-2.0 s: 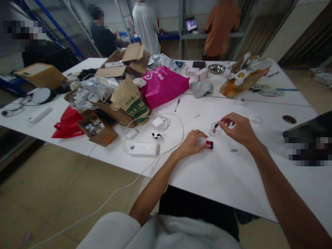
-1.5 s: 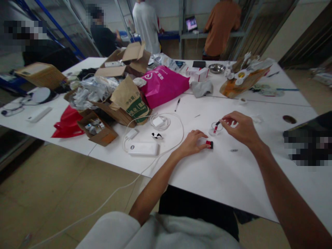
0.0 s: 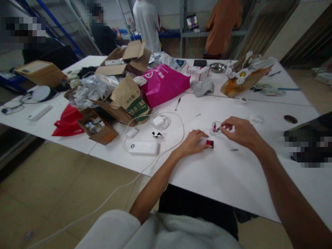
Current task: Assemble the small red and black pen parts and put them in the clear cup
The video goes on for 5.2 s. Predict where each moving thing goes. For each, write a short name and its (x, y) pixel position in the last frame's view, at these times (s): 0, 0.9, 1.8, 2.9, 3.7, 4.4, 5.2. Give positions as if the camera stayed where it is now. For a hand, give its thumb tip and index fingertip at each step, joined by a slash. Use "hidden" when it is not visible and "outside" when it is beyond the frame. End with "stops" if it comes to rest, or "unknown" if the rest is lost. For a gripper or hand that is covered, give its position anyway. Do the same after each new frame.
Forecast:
small red pen part: (208, 144) (208, 144) (208, 137) (203, 127) (209, 134) (217, 145) (219, 147)
left hand: (212, 148)/(209, 139) (212, 155)/(211, 139) (211, 144)/(209, 134) (203, 131)/(202, 127) (207, 135)/(207, 132) (215, 146)/(216, 143) (216, 148)/(216, 144)
right hand: (222, 128)/(222, 128) (219, 127)/(221, 128) (234, 151)/(235, 146) (250, 147)/(251, 143) (238, 146)/(236, 144) (224, 151)/(223, 148) (224, 151)/(223, 149)

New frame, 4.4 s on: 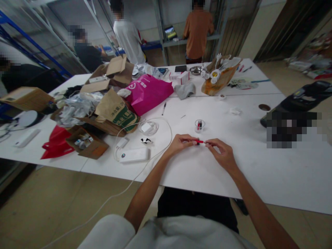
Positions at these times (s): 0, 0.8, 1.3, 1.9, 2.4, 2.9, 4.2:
right hand: (207, 146)/(206, 144) (207, 146)/(205, 144) (207, 146)/(205, 144) (206, 147)/(205, 144) (205, 147)/(205, 145) (206, 146)/(206, 151) (205, 147)/(206, 146)

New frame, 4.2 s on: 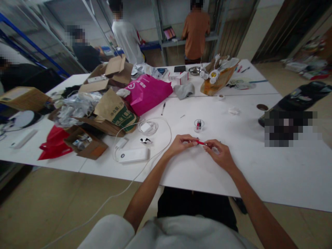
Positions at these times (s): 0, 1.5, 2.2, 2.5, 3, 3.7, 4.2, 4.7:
small red pen part: (201, 143) (202, 144) (202, 123) (200, 123) stops
small red pen part: hidden hidden (195, 141) (195, 141) (195, 141) (195, 141) (187, 129) (184, 127)
left hand: (198, 144)/(200, 140) (199, 146)/(201, 142) (198, 154)/(197, 137) (197, 153)/(197, 138) (197, 151)/(197, 139) (197, 148)/(196, 138) (192, 135)/(186, 126) (187, 133)/(183, 123)
right hand: (204, 147)/(205, 145) (207, 145)/(207, 149) (204, 121)/(205, 121) (202, 121)/(203, 121) (213, 127)/(216, 126) (217, 142)/(218, 142) (223, 137)/(224, 137) (225, 137)/(226, 135)

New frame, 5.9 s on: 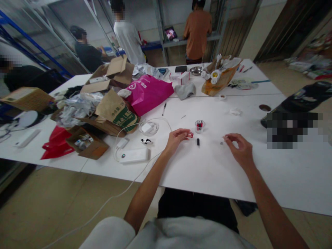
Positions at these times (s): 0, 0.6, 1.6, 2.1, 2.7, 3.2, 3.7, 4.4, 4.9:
small red pen part: (189, 136) (192, 137) (192, 143) (196, 143) (190, 139) (188, 137) (187, 135) (188, 136) (190, 137)
left hand: (188, 134)/(190, 132) (195, 139)/(195, 137) (192, 144)/(189, 144) (195, 146)/(195, 142) (191, 141)/(192, 140) (190, 140)/(190, 138) (187, 138)/(187, 135) (188, 140)/(188, 137) (189, 140)/(190, 137)
right hand: (225, 139)/(226, 137) (215, 151)/(214, 148) (213, 153)/(212, 153) (198, 146)/(198, 144) (191, 140)/(190, 140) (194, 138)/(192, 136) (192, 139)/(192, 139) (191, 139)/(192, 140) (195, 138)/(196, 137)

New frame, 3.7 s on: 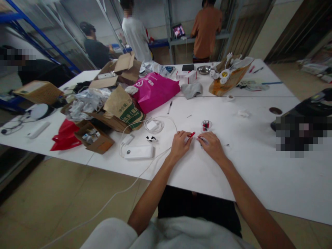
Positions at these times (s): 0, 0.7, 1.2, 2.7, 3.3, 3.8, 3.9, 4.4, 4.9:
small red pen part: (192, 135) (193, 135) (196, 137) stops
right hand: (198, 138)/(198, 139) (197, 139)/(197, 140) (201, 138)/(202, 137) (202, 139)/(202, 138) (203, 138)/(203, 140) (203, 138)/(203, 141) (203, 138)/(203, 142) (206, 136)/(203, 143) (202, 139)/(202, 138)

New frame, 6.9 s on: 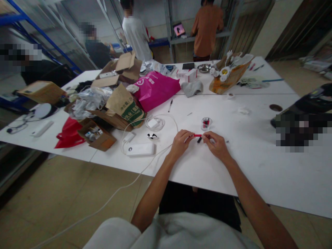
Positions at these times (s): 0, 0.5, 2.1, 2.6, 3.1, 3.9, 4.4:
small red pen part: (198, 136) (198, 136) (207, 122) stops
right hand: (202, 136)/(203, 139) (203, 136)/(205, 142) (217, 118)/(221, 118) (226, 142)/(228, 140) (229, 139)/(229, 139) (230, 138)/(230, 138) (232, 138)/(232, 137)

